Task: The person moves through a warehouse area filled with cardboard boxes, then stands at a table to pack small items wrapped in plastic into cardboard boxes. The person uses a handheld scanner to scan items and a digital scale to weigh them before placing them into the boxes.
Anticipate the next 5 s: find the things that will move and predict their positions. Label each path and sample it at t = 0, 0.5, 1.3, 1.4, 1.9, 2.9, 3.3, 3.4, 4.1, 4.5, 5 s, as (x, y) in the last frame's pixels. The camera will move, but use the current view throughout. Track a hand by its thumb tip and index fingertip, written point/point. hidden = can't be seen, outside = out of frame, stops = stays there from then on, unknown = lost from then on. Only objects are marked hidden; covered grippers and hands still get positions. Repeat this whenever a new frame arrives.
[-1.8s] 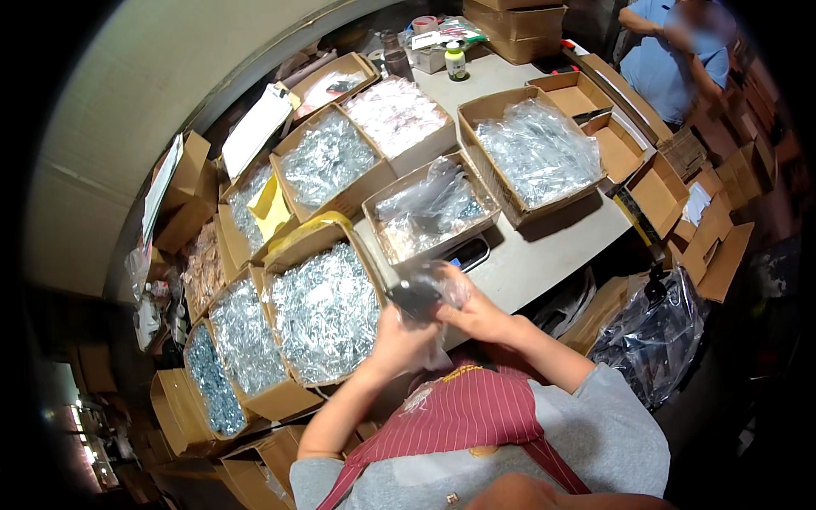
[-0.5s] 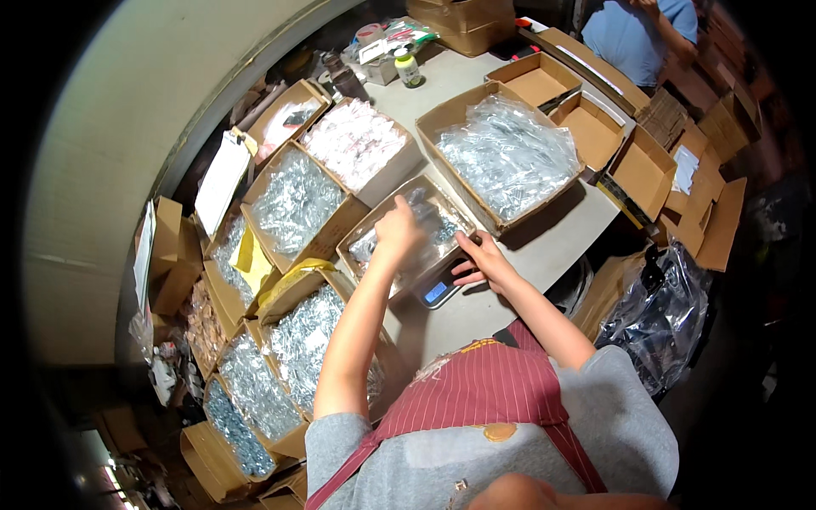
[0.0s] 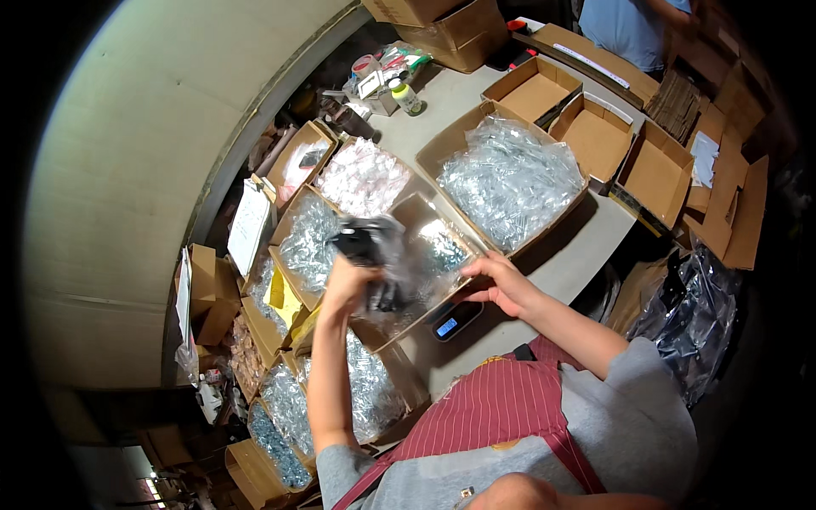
small cardboard tray with white underside: (414, 265) (510, 73) (551, 34) (568, 32) (591, 50) (415, 275) stops
bunch of black parts in plastic bags: (376, 255) (394, 103) (474, 77) (501, 68) (526, 88) stops
silver metal part in clear bag: hidden (486, 48) (514, 27) (514, 27) hidden hidden hidden hidden hidden hidden hidden
bunch of mixed hardware packets: (440, 251) (523, 83) (539, 65) (539, 65) hidden hidden hidden hidden hidden hidden hidden
bunch of dowel and small hardware packets: hidden hidden hidden hidden hidden hidden hidden hidden hidden (270, 322) (320, 322)
left hand: (381, 271)/(376, 247) (378, 98)/(387, 92) (481, 74)/(483, 75) (505, 67)/(506, 68) (501, 100)/(475, 76) (269, 376)/(258, 374) (260, 349)/(255, 347) (249, 350)/(247, 346) (268, 279)/(263, 279) (256, 310)/(255, 305) (289, 297)/(301, 294)
right hand: (469, 267)/(464, 261) (569, 83)/(574, 77) (580, 66)/(587, 22) (594, 67)/(608, 25) (644, 78)/(653, 74) (359, 366)/(351, 346) (260, 489)/(267, 493) (269, 487)/(267, 487) (321, 269)/(322, 265) (333, 227)/(325, 215) (297, 302)/(289, 294)

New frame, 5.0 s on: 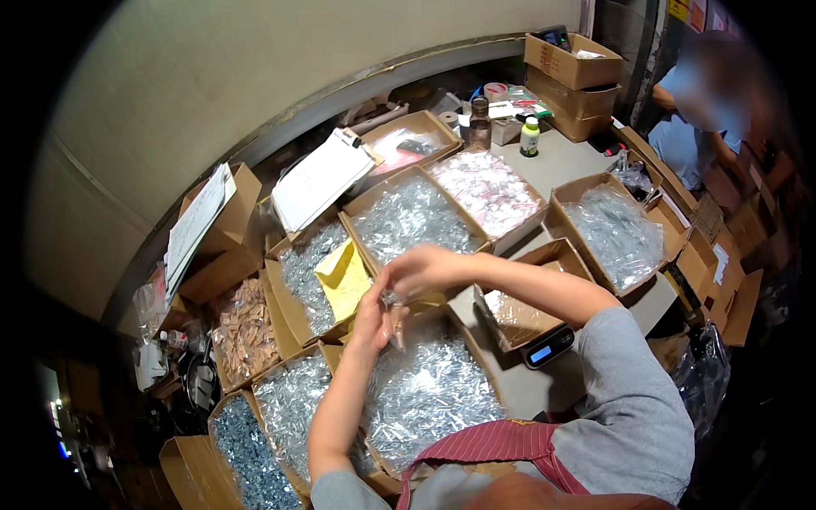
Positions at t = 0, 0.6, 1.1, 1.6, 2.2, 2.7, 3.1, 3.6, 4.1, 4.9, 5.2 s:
bunch of dowel and small hardware packets: (395, 319) (487, 308) (520, 320) (547, 293) (532, 305) stops
bunch of clear screw packets: hidden hidden hidden hidden hidden (438, 422) (411, 443) (412, 433) (407, 454) (397, 441) (397, 442)
left hand: (381, 273)/(395, 276) (492, 265)/(497, 266) (533, 289)/(526, 287) (548, 284)/(529, 275) (398, 385)/(398, 380) (306, 431)/(296, 430) (311, 440)/(312, 430) (276, 467)/(267, 467) (268, 481)/(265, 481) (198, 471)/(189, 472) (196, 473)/(191, 472)
right hand: (403, 281)/(389, 269) (512, 201)/(507, 204) (595, 194)/(594, 188) (562, 251)/(558, 249) (525, 335)/(515, 337) (428, 386)/(428, 419) (398, 430)/(380, 430) (402, 411)/(400, 417) (386, 425)/(387, 445) (388, 423)/(374, 431) (386, 424)/(375, 433)

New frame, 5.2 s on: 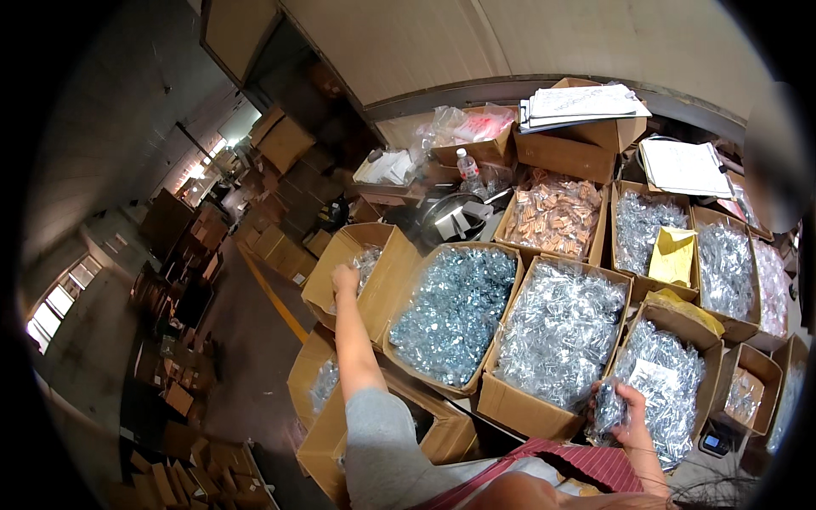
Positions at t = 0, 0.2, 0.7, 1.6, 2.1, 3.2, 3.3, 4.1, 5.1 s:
bunch of clear screw packets: (608, 407) (600, 408) (624, 439) (748, 361) hidden hidden hidden hidden (741, 432)
small clear bag of metal fittings: hidden (347, 261) (584, 359) hidden hidden hidden hidden hidden hidden
silver metal part in clear bag: hidden hidden hidden hidden hidden (331, 356) (331, 356) (298, 366) (608, 415)
left hand: (355, 269)/(350, 264) (332, 252)/(336, 246) (564, 334)/(578, 330) (544, 481)/(551, 465) (395, 427)/(398, 418) (338, 357)/(340, 352) (331, 352)/(331, 347) (278, 371)/(283, 372) (394, 421)/(401, 419)
right hand: (622, 385)/(598, 385) (614, 383)/(592, 385) (634, 426)/(602, 383) (744, 383)/(755, 359) (706, 389)/(707, 376) (532, 392)/(553, 377) (532, 392)/(553, 377) (528, 390)/(547, 377) (648, 411)/(627, 419)

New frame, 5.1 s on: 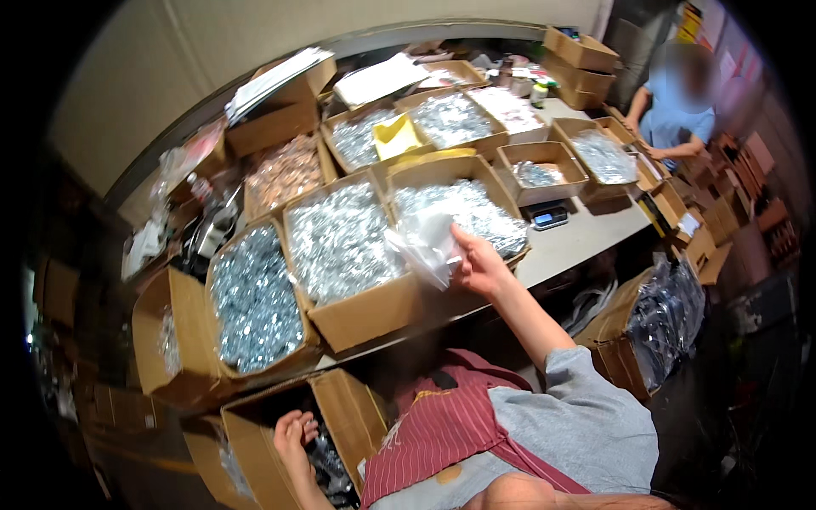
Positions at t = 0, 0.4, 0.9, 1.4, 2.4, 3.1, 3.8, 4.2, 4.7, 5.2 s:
silver metal part in clear bag: (427, 246) (545, 162) stops
bunch of black parts in plastic bags: hidden hidden hidden hidden outside outside (319, 473) (340, 483) outside outside
left hand: (294, 418)/(298, 414) (320, 406)/(319, 399) (306, 424)/(305, 422) (320, 406)/(319, 400) (283, 502)/(289, 498) (320, 502)/(312, 504) (331, 473)/(321, 472) (367, 492)/(359, 490) outside outside
right hand: (458, 223)/(447, 240) (473, 202)/(464, 198) (403, 260)/(400, 257) (406, 254)/(403, 252) (299, 434)/(293, 439) (295, 432)/(271, 440) (305, 465)/(294, 469) (347, 477)/(349, 478) outside (315, 434)/(297, 428)

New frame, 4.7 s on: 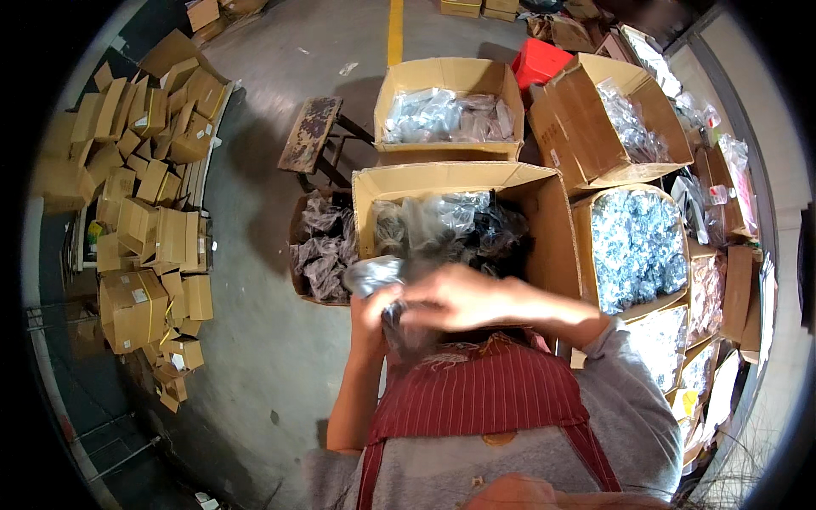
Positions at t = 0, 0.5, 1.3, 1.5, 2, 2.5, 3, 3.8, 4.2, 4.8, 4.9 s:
silver metal part in clear bag: hidden hidden hidden hidden hidden (602, 508) (602, 508) outside outside outside (600, 509)
bunch of black parts in plastic bags: (389, 296) (371, 305) (447, 301) (453, 306) (489, 276) (575, 435) outside outside outside stops
left hand: (391, 285)/(394, 277) (375, 300)/(385, 271) (412, 280)/(428, 270) (408, 273)/(446, 267) (454, 297)/(472, 289) (565, 384)/(581, 388) (585, 490)/(583, 495) (593, 484)/(597, 477) (598, 476)/(600, 473) stops
right hand: (409, 312)/(406, 304) (467, 234)/(475, 211) (500, 336)/(469, 303) (501, 343)/(470, 308) (469, 331)/(496, 286) (566, 469)/(571, 459) outside outside outside outside outside

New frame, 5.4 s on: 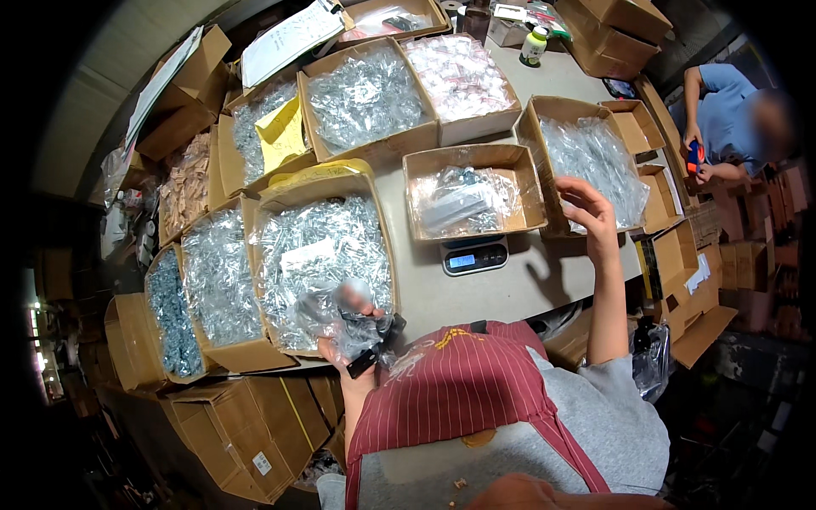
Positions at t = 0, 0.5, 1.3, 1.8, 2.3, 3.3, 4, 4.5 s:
small cardboard tray with white underside: (473, 194) (473, 194) (514, 152) (686, 123) (677, 126) (582, 148) (482, 205) (482, 205)
bunch of clear screw packets: (467, 182) (467, 182) (488, 123) (687, 131) (650, 135) hidden hidden hidden
silver metal part in clear bag: (458, 207) (458, 207) (499, 160) (680, 122) hidden hidden hidden hidden
bunch of black parts in plastic bags: (351, 330) (351, 329) (345, 324) (338, 282) (530, 110) (643, 123) (643, 123) hidden
left hand: (319, 319)/(340, 290) (327, 321)/(345, 285) (312, 311)/(327, 289) (312, 264)/(327, 247) (501, 99)/(506, 108) (440, 80)/(427, 78) (193, 198)/(186, 191) (198, 164)/(195, 159)
right hand: (568, 210)/(561, 185) (562, 224)/(555, 233) (610, 202)/(572, 180) (683, 152)/(704, 153) (678, 159)/(703, 143) (651, 212)/(636, 201) (577, 243)/(552, 241) (552, 264)/(549, 265)

